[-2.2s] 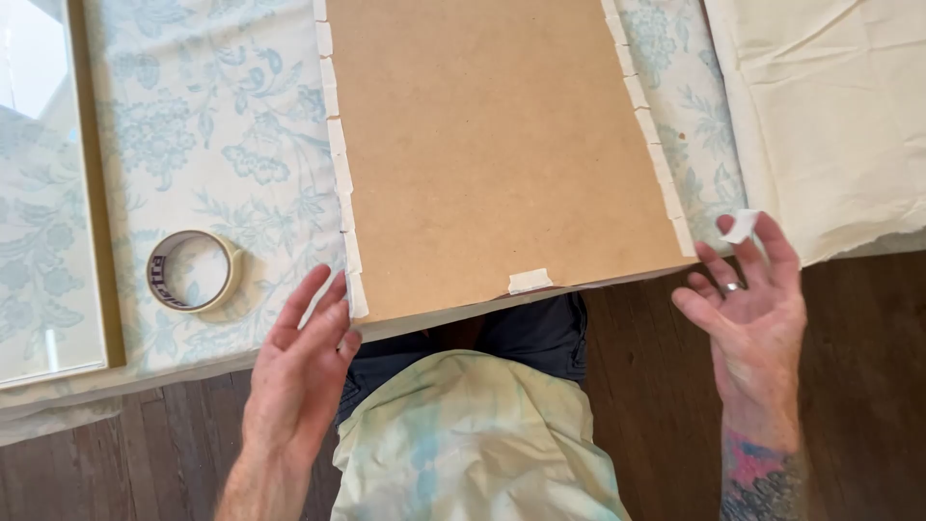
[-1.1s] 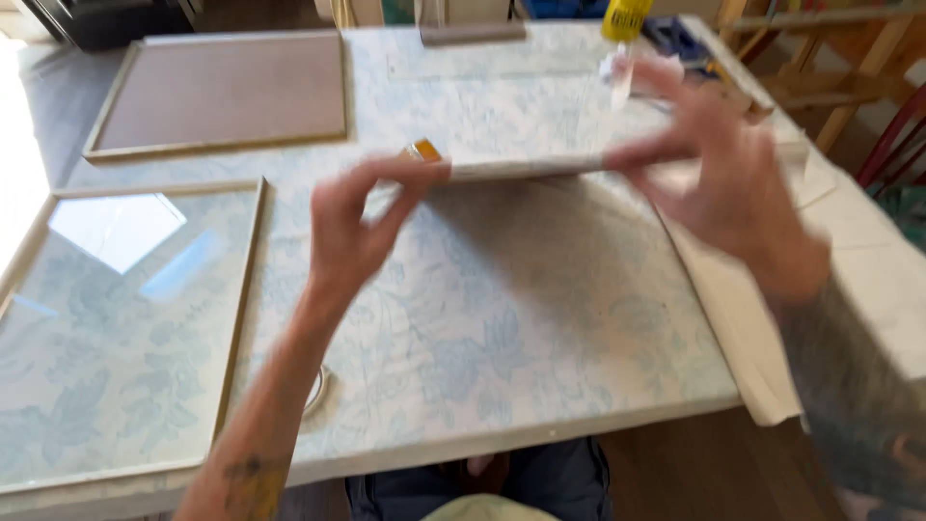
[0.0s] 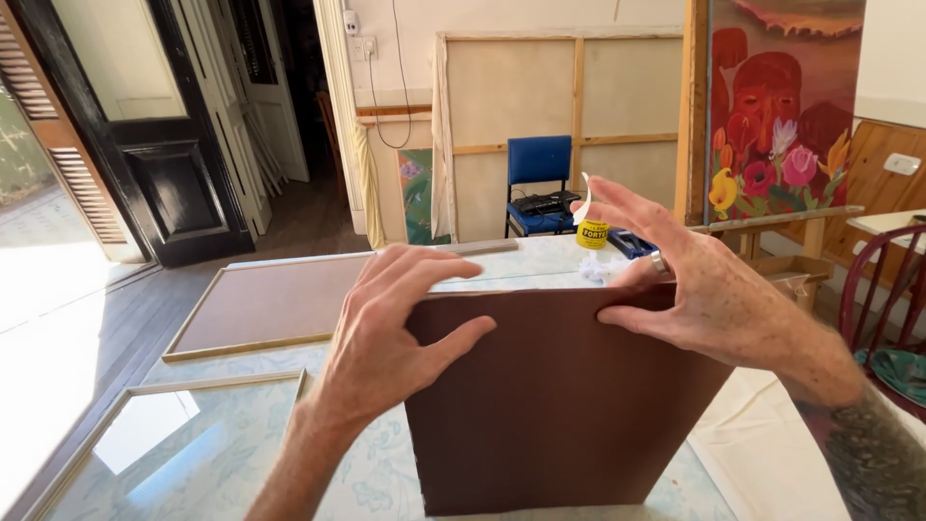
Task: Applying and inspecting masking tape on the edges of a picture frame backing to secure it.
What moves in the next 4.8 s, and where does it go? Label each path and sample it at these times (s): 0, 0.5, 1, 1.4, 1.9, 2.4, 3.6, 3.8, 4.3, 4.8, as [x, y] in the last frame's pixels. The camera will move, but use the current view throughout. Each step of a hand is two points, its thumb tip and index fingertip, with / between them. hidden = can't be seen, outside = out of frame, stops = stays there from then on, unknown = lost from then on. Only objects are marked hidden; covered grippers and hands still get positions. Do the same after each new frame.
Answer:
tan frame backing board with taped edges: [550, 405] [553, 405] outside outside [600, 413] [549, 470] [534, 494] [529, 489] stops
short strip of masking tape: [583, 200] [653, 242] outside outside outside [679, 515] outside outside outside outside
left hand: [495, 320]/[476, 274] [504, 320]/[502, 315] outside outside [550, 417]/[522, 451] outside outside outside outside outside
right hand: [608, 326]/[595, 178] [644, 281]/[653, 223] outside outside [687, 397]/[801, 342] outside outside outside outside outside

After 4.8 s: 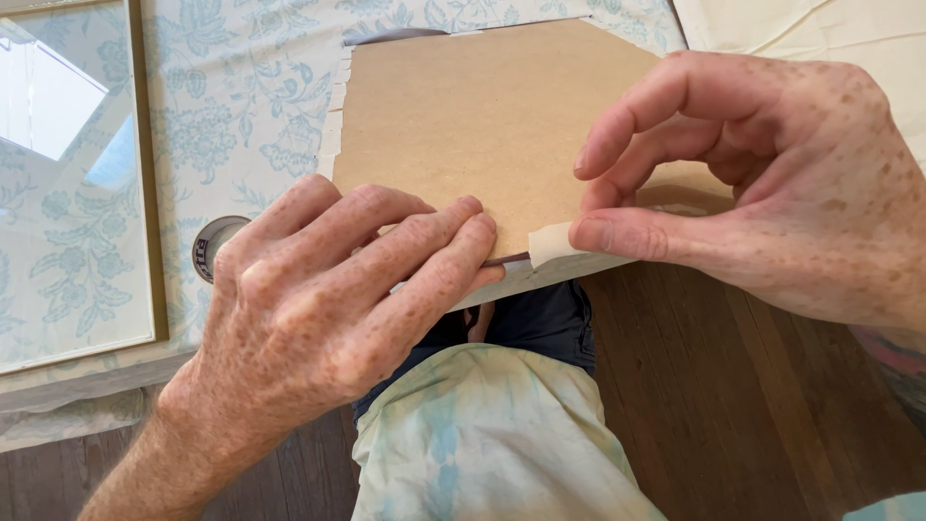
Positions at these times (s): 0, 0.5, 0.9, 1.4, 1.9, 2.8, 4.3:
tan frame backing board with taped edges: [492, 127] [498, 124] [497, 122] [492, 122] [490, 123] [515, 113] [535, 106]
short strip of masking tape: [554, 243] [552, 243] [551, 243] [562, 233] stops
left hand: [501, 255]/[479, 219] [499, 252]/[481, 217] [500, 251]/[481, 217] [496, 249]/[477, 216] [494, 256]/[477, 220] [499, 257]/[484, 222] [510, 270]/[543, 241]
right hand: [566, 243]/[598, 171] [564, 241]/[596, 174] [563, 241]/[594, 173] [559, 251]/[599, 174] [542, 247]/[578, 168] [570, 262]/[561, 172] [567, 250]/[585, 242]

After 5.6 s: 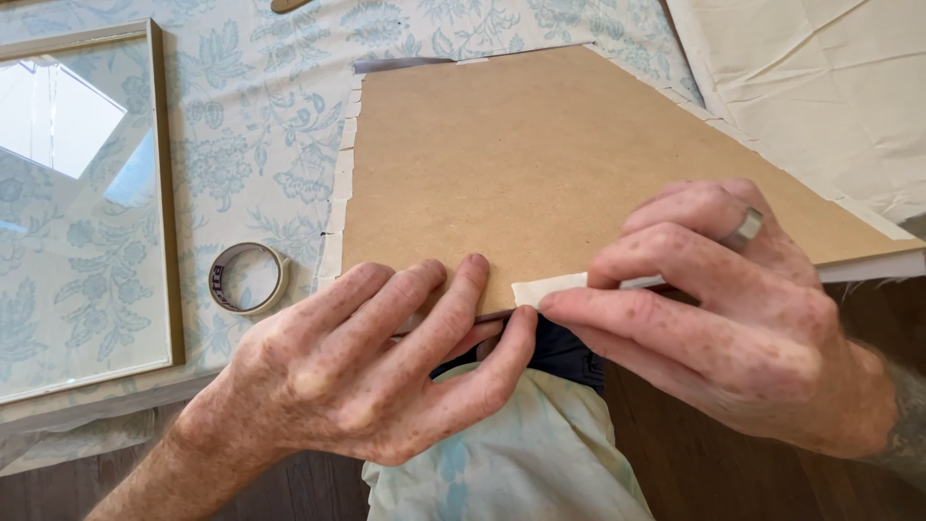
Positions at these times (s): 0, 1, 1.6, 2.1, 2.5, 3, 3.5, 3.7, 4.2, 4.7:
tan frame backing board with taped edges: [528, 162] [531, 164] [518, 187] [502, 203] [500, 153] [499, 169] [499, 206] stops
short strip of masking tape: [550, 289] [548, 301] [541, 338] [516, 392] [495, 321] [499, 334] [498, 340] [503, 343] [496, 342] [496, 341]
left hand: [504, 324]/[525, 313] [484, 318]/[506, 331] [482, 361]/[475, 336] [486, 394]/[476, 395] [459, 323]/[468, 317] [472, 349]/[478, 343] [491, 344]/[488, 335] [487, 342]/[485, 349] stops
right hand: [557, 307]/[561, 293] [556, 319]/[585, 282] [559, 360]/[537, 291] [539, 393]/[528, 356] [514, 321]/[508, 290] [523, 326]/[514, 305] [512, 340]/[509, 334] [511, 340]/[511, 338] [506, 336]/[506, 341] [504, 335]/[505, 335]

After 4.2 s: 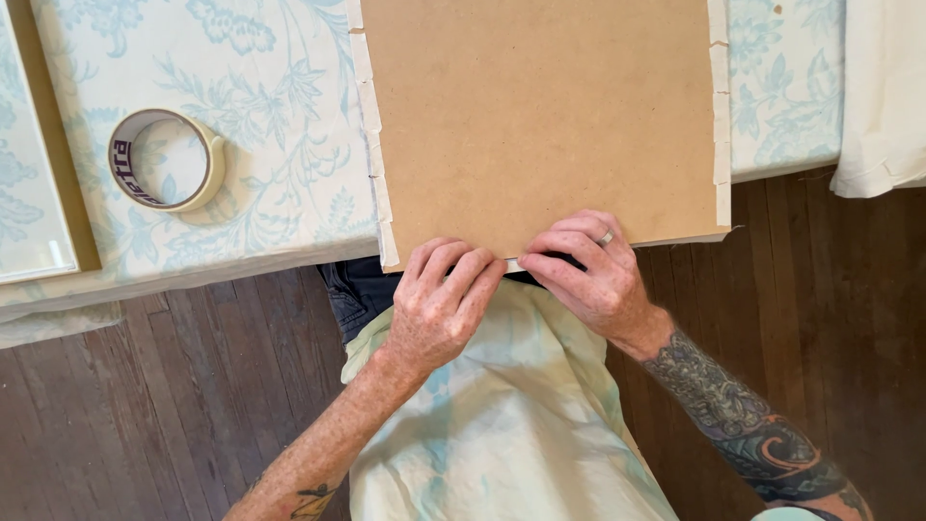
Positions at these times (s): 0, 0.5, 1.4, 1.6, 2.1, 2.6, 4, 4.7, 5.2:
tan frame backing board with taped edges: [538, 80] [541, 83] [542, 94] [540, 93] [541, 97] [540, 108] [542, 100] [544, 101] [548, 82]
short strip of masking tape: [514, 265] [514, 263] [512, 263] [511, 263] [511, 254] hidden [523, 248] stops
left hand: [494, 258]/[498, 271] [497, 261]/[499, 266] [500, 257]/[493, 265] [499, 259]/[490, 266] [500, 257]/[484, 261] [493, 244]/[477, 245] [499, 244]/[475, 231] [494, 260]/[479, 235] [503, 276]/[487, 231]
right hand: [525, 256]/[525, 263] [524, 255]/[525, 255] [527, 263]/[530, 252] [528, 259]/[538, 253] [522, 259]/[545, 253] [503, 265]/[538, 253] [548, 223]/[541, 219] [539, 256]/[542, 227] [578, 237]/[575, 213]

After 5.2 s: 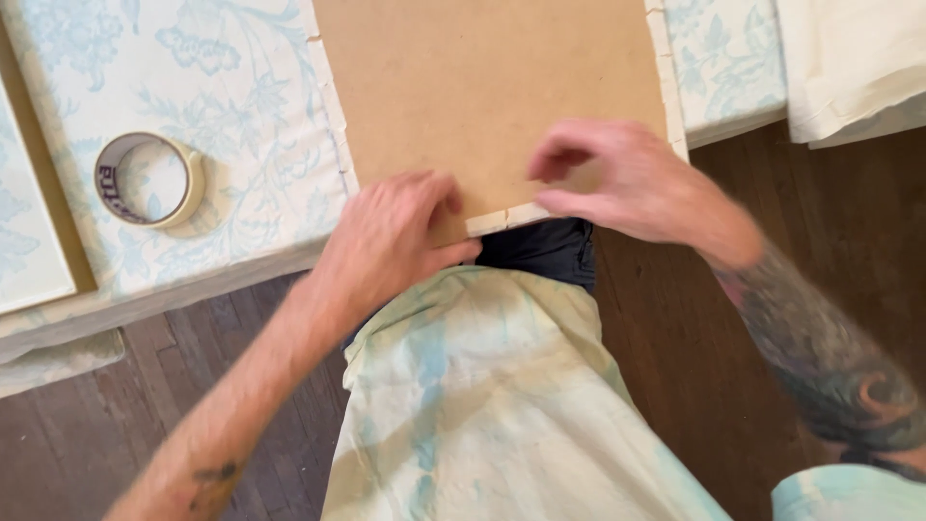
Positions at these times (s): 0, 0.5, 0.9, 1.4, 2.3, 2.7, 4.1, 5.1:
tan frame backing board with taped edges: [492, 65] [494, 83] [492, 74] [493, 70] [495, 66] [485, 40] outside outside
short strip of masking tape: [486, 223] [483, 228] [483, 227] [484, 224] [485, 222] [492, 219] [474, 196] [459, 201]
left hand: [471, 252]/[451, 211] [380, 275]/[406, 245] [372, 256]/[383, 243] [377, 254]/[388, 249] [378, 258]/[388, 253] [374, 256]/[386, 254] [356, 230]/[384, 227] [351, 255]/[355, 256]
right hand: [536, 205]/[532, 184] [600, 265]/[570, 249] [461, 250]/[448, 240] [460, 241]/[450, 242] [497, 207]/[469, 244] [469, 220]/[464, 233] [502, 193]/[490, 225] [450, 262]/[453, 285]

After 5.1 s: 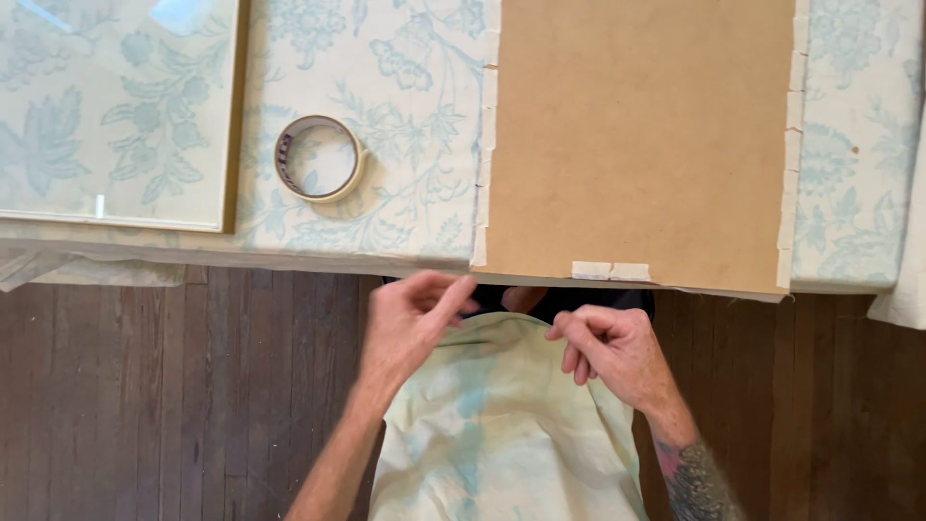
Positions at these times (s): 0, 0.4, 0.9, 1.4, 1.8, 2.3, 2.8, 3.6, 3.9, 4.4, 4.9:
tan frame backing board with taped edges: [644, 109] [644, 109] [644, 109] [644, 109] [644, 109] [644, 109] [644, 109] [665, 91] [700, 72] outside outside
roll of masking tape: [320, 159] [320, 159] [353, 179] [369, 190] [376, 183] [360, 200] [340, 170] [354, 175] stops
short strip of masking tape: [590, 271] [590, 271] [590, 271] [590, 271] [590, 271] [590, 271] [590, 271] [605, 273] [630, 270] outside hidden
short strip of masking tape: hidden hidden hidden [422, 194] [443, 180] [420, 184] [508, 226] [649, 293] [667, 259] hidden hidden
left hand: [477, 284]/[473, 284] [348, 206]/[334, 170] [369, 215]/[375, 186] [395, 209]/[417, 171] [422, 188]/[424, 185] [401, 184]/[403, 186] [387, 183]/[401, 138] [543, 269]/[547, 273] [572, 281]/[580, 269] outside unknown
right hand: [559, 320]/[552, 341] [410, 212]/[402, 159] [388, 181]/[388, 141] [447, 193]/[443, 158] [423, 192]/[429, 165] [407, 188]/[407, 175] [460, 367]/[452, 354] [634, 343]/[659, 306] [628, 313]/[676, 274] unknown

